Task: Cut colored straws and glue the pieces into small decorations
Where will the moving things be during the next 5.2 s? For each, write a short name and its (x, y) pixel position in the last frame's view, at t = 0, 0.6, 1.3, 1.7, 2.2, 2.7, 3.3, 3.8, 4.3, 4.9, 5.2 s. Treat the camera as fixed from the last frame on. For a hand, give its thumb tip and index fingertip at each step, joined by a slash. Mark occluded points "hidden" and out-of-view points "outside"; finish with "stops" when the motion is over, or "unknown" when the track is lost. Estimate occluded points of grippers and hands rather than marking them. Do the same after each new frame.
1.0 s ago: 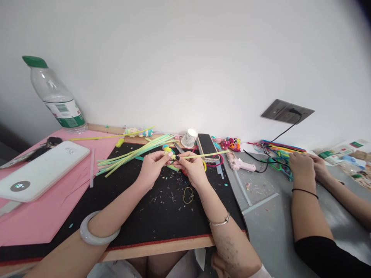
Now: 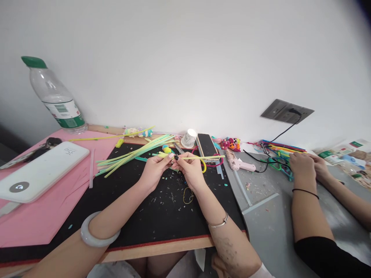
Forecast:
yellow-green bendable straw: (194, 158) (195, 158) (192, 158) (192, 159) (195, 159) (193, 161) (194, 161) (194, 158) (190, 151) (188, 151) (194, 151)
short folded yellow-green straw piece: (164, 155) (164, 155) (164, 155) (163, 155) (164, 155) (164, 155) (165, 154) (163, 150) (174, 164) (167, 160) (156, 163)
left hand: (175, 155)/(175, 160) (174, 154)/(176, 156) (174, 155)/(174, 159) (173, 155)/(174, 159) (174, 155)/(175, 158) (174, 155)/(174, 159) (174, 156)/(173, 161) (173, 155)/(171, 161) (181, 175)/(177, 178) (174, 166)/(169, 173) (157, 147)/(151, 160)
right hand: (176, 157)/(178, 159) (177, 157)/(179, 158) (173, 160)/(173, 158) (174, 159)/(174, 159) (177, 158)/(178, 158) (172, 160)/(173, 160) (173, 159)/(176, 162) (178, 155)/(177, 164) (179, 158)/(184, 168) (181, 156)/(186, 166) (188, 151)/(190, 162)

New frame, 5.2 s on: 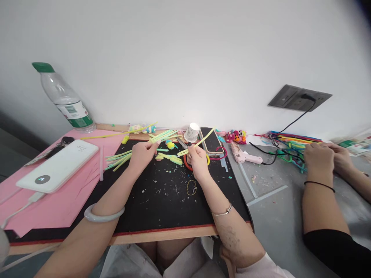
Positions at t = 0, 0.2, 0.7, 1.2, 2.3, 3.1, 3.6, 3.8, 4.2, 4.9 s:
yellow-green bendable straw: (196, 144) (193, 147) (184, 152) (181, 152) (171, 140) (156, 137) (163, 141) (163, 141) (165, 142) (160, 145)
scissors with red and yellow handles: (191, 158) (191, 158) (191, 158) (191, 158) (190, 155) (185, 155) (184, 158) (183, 158) (182, 158) (189, 152)
left hand: (160, 142)/(154, 154) (171, 152)/(164, 158) (176, 155)/(170, 163) (178, 152)/(176, 156) (169, 145)/(170, 150) (158, 140)/(159, 144) (167, 144)/(166, 148) (167, 144)/(166, 149) (168, 144)/(166, 149) (163, 145)/(164, 144)
right hand: (189, 144)/(192, 155) (185, 146)/(187, 158) (181, 148)/(182, 161) (180, 149)/(182, 159) (194, 161)/(193, 151) (179, 160)/(190, 162) (178, 163)/(189, 165) (178, 162)/(189, 165) (181, 163)/(192, 164) (189, 153)/(195, 158)

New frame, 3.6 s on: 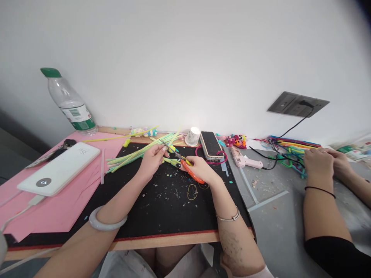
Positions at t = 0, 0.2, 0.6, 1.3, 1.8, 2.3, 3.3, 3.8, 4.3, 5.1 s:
yellow-green bendable straw: (165, 144) (165, 144) (167, 146) (161, 149) hidden hidden (176, 157) (178, 159) (179, 159) (176, 154)
scissors with red and yellow handles: (185, 162) (184, 162) (184, 162) (190, 156) (189, 157) (187, 154) (191, 153) stops
left hand: (169, 147)/(167, 152) (169, 147)/(167, 152) (170, 148)/(167, 153) (165, 148)/(165, 147) (152, 149)/(157, 143) (148, 149)/(152, 142) (176, 158)/(175, 156) (177, 162)/(177, 158) (177, 159)/(176, 163) (174, 156)/(172, 161)
right hand: (179, 167)/(190, 169) (180, 166)/(190, 169) (182, 167)/(193, 168) (190, 157)/(196, 162) (189, 159)/(193, 159) (190, 157)/(189, 154) (180, 158)/(177, 160) (184, 157)/(183, 161) (186, 155)/(186, 159) (250, 159)/(248, 152)

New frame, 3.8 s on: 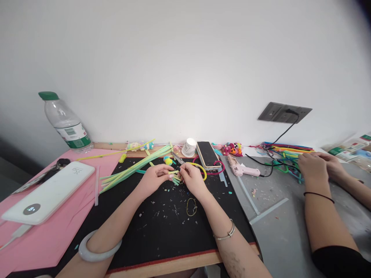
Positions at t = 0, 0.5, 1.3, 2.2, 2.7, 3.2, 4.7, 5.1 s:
yellow-green bendable straw: (174, 172) (176, 173) (172, 167) (170, 163) (171, 164) (173, 165) stops
pink hot glue gun: (241, 169) (241, 169) (237, 167) (243, 158) (213, 159) (196, 170) stops
left hand: (174, 176)/(174, 171) (174, 173)/(173, 177) (170, 170)/(169, 175) (167, 167)/(168, 171) (167, 168)/(169, 173) stops
right hand: (181, 169)/(180, 174) (182, 168)/(183, 172) (246, 167)/(244, 160) (243, 166)/(243, 163) (210, 166)/(209, 168) (195, 176)/(191, 171) (194, 176)/(189, 167) (195, 175)/(190, 165)

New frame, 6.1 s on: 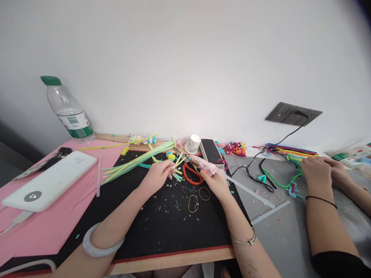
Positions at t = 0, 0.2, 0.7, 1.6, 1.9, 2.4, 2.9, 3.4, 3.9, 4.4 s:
yellow-green bendable straw: (180, 161) (180, 161) (179, 161) (179, 161) (179, 161) (179, 161) (178, 161) (178, 160) (184, 162) (190, 177)
pink hot glue gun: (203, 164) (206, 163) (201, 166) (199, 166) (199, 167) (200, 166) (229, 158) (237, 169) (241, 173) (241, 173)
left hand: (174, 165)/(174, 173) (173, 165)/(175, 173) (173, 165)/(174, 172) (173, 165)/(175, 172) (173, 165)/(174, 172) (173, 165)/(174, 172) (173, 165)/(174, 172) (173, 164)/(175, 171) (180, 168)/(179, 176) (185, 180)/(183, 186)
right hand: (201, 170)/(198, 164) (202, 169)/(199, 163) (199, 173)/(195, 163) (198, 173)/(194, 165) (198, 174)/(193, 165) (199, 172)/(196, 167) (227, 164)/(230, 161) (242, 177)/(242, 168) (206, 167)/(203, 158) (192, 180)/(190, 172)

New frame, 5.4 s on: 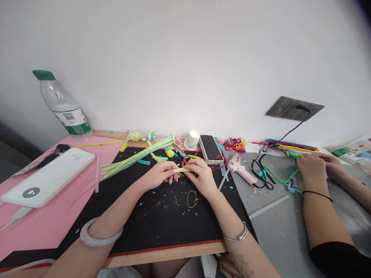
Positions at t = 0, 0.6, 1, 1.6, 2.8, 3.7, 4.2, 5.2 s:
yellow-green bendable straw: (184, 170) (184, 170) (184, 170) (184, 172) (184, 164) (184, 165) (184, 170) (180, 178)
left hand: (181, 170)/(178, 177) (181, 170)/(178, 176) (181, 173)/(180, 172) (180, 172)/(181, 173) (178, 167)/(180, 166) (178, 169)/(181, 169) (179, 170)/(180, 174) (182, 170)/(180, 176)
right hand: (185, 171)/(181, 169) (186, 170)/(182, 171) (186, 170)/(182, 171) (185, 172)/(182, 173) (190, 167)/(191, 166) (191, 166)/(191, 166) (190, 168)/(191, 168) (186, 175)/(187, 175)

